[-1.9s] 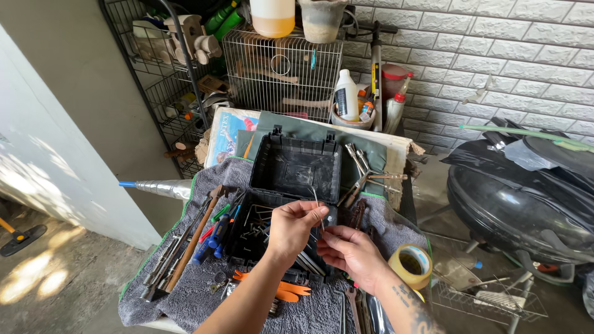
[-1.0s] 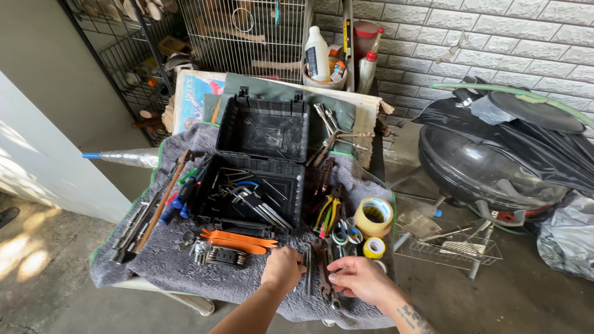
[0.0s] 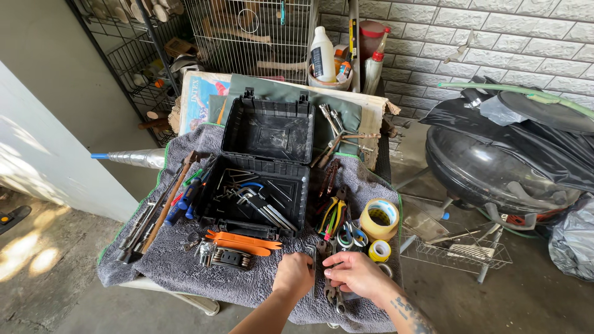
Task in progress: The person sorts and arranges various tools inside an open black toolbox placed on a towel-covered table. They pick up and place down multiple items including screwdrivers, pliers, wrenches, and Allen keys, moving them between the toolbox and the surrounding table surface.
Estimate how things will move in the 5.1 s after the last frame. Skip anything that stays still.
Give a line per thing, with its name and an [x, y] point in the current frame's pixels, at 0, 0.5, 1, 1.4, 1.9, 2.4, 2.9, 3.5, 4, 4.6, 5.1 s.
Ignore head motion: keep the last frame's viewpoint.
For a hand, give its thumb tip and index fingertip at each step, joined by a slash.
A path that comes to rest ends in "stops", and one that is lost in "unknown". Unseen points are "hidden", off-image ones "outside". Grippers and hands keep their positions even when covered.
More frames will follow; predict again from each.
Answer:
thin silver Allen key: hidden hidden hidden hidden hidden hidden hidden hidden [247, 189] [247, 179] [227, 161]
left hand: [311, 270]/[311, 263] [303, 224]/[307, 221] [227, 164]/[241, 167] [228, 151]/[242, 157] [248, 178]/[253, 176] [252, 192]/[257, 187] [250, 187]/[253, 185] [254, 188]/[254, 187] [251, 188]/[255, 183] [237, 173]/[241, 172] [214, 155]/[222, 153]
right hand: [327, 273]/[324, 268] [343, 200]/[326, 201] [296, 160]/[282, 165] [271, 161]/[272, 164] [256, 199]/[268, 189] [258, 199]/[260, 189] [265, 200]/[265, 192] [271, 197]/[269, 197] [276, 200]/[275, 197] [277, 202]/[276, 200] [268, 190]/[269, 186]

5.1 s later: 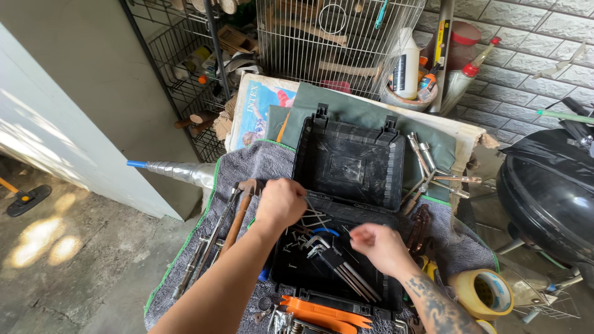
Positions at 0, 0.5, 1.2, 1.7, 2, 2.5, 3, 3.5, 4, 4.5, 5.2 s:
thin silver Allen key: [310, 206] [336, 226] [340, 239] [345, 229] [353, 245] [393, 253] outside outside outside outside outside
left hand: [295, 197]/[303, 194] [329, 193]/[332, 201] [336, 208]/[341, 208] [330, 223]/[330, 221] [339, 227]/[339, 224] [386, 244]/[389, 244] [433, 307]/[434, 308] outside outside outside [369, 275]/[372, 262]
right hand: [353, 244]/[353, 237] [348, 235]/[344, 228] [362, 240]/[358, 229] [399, 225]/[382, 222] [367, 255]/[366, 246] [393, 273]/[388, 263] outside/[436, 330] outside outside outside [460, 280]/[425, 273]

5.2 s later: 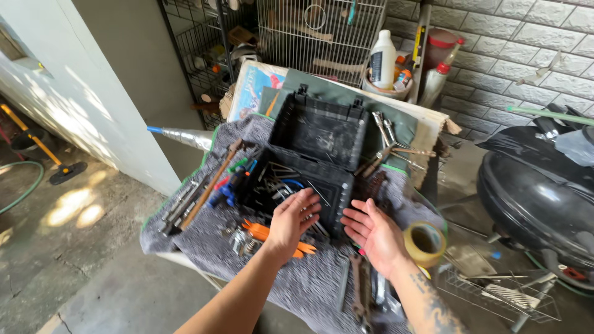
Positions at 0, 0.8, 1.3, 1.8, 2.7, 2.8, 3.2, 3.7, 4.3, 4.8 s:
small thin silver Allen key: hidden hidden hidden [294, 177] [277, 156] [278, 155] [277, 161] [298, 178] [341, 283] [341, 278]
left hand: [302, 193]/[311, 191] [287, 182]/[288, 180] [296, 186]/[294, 185] [288, 171]/[289, 171] [285, 160]/[288, 164] [284, 168]/[287, 171] [281, 175]/[284, 179] [301, 185]/[304, 190] [339, 283]/[336, 279] [340, 274]/[334, 270]
right hand: [374, 202]/[354, 204] [311, 204]/[313, 195] [309, 199]/[310, 199] [303, 192]/[306, 194] [286, 176]/[287, 175] [285, 177]/[286, 175] [283, 185]/[291, 185] [302, 204]/[307, 203] [407, 268]/[407, 268] [416, 283]/[416, 283]

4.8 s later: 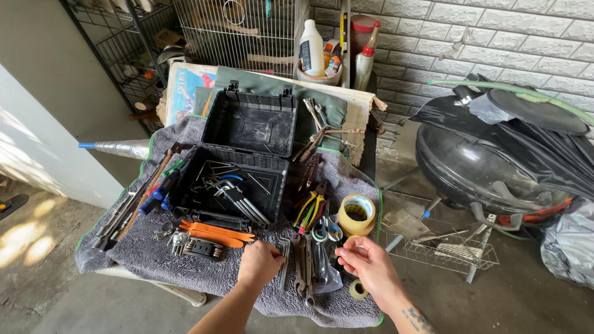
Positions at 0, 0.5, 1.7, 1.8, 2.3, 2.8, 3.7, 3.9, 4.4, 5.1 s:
black Allen key holder with keys: [229, 196] [229, 196] [229, 196] [231, 197] [240, 201] [247, 202] [236, 191] [238, 193] [240, 198] [233, 188]
largest long silver Allen key: [237, 207] [237, 207] hidden hidden hidden hidden [229, 198] [231, 199] [226, 198] [203, 179]
left hand: [283, 258]/[278, 255] [281, 260]/[281, 257] [240, 198]/[264, 194] [219, 189]/[247, 184] [189, 171]/[204, 178] [200, 179]/[206, 185] [215, 168]/[218, 168] [213, 178]/[217, 170] [216, 175]/[220, 179] [190, 152]/[192, 156]
right hand: [344, 251]/[345, 251] [328, 242]/[329, 242] [319, 198]/[299, 199] [310, 191]/[291, 191] [240, 208]/[253, 192] [240, 212]/[254, 191] [223, 190]/[224, 193] [223, 193]/[225, 194] [226, 196]/[230, 200] [226, 195]/[235, 175]

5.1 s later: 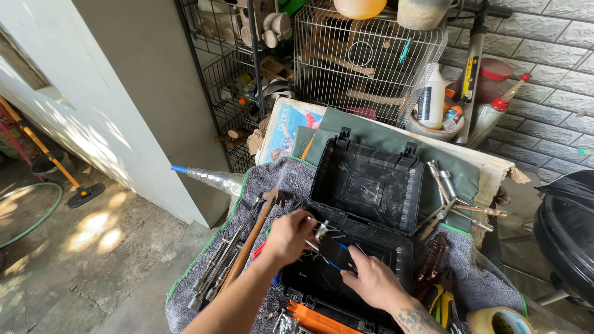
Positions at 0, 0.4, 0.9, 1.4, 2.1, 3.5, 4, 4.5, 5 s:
black Allen key holder with keys: [336, 253] [331, 255] [356, 278] stops
largest long silver Allen key: [329, 260] [319, 255] [297, 223] [322, 248] [338, 239] outside outside outside outside
left hand: [314, 221]/[313, 224] [313, 224]/[313, 229] [259, 179]/[264, 184] [292, 209]/[296, 215] [311, 212]/[333, 213] outside outside outside outside
right hand: [343, 275]/[350, 247] [322, 263]/[333, 245] [351, 291]/[358, 265] [353, 280]/[351, 243] [362, 262]/[347, 269] outside outside outside outside

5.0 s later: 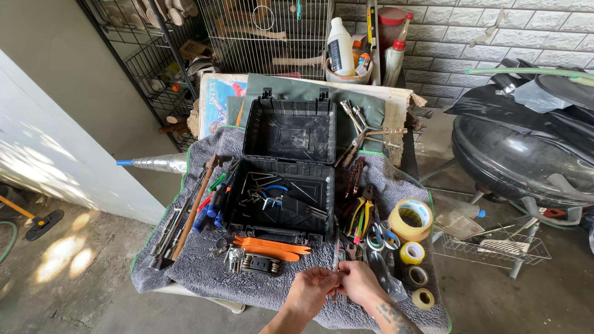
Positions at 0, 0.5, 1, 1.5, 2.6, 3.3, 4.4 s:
black Allen key holder with keys: [295, 207] [295, 207] [295, 207] [295, 207] [287, 199] [291, 202] [269, 200]
largest long silver Allen key: [337, 259] [340, 260] [345, 275] [345, 275] hidden hidden hidden
long silver Allen key: [301, 212] [301, 212] hidden hidden [280, 204] [234, 160] [273, 136]
left hand: [336, 277]/[338, 280] [335, 277]/[335, 283] [301, 234]/[316, 236] [244, 187]/[257, 182] [270, 201]/[268, 199] [202, 151]/[205, 151] [222, 139]/[228, 127]
right hand: [335, 272]/[335, 280] [334, 279]/[346, 265] [356, 227]/[348, 224] [321, 188]/[312, 188] [282, 208]/[287, 186] [285, 213]/[294, 193] [289, 140]/[292, 128]

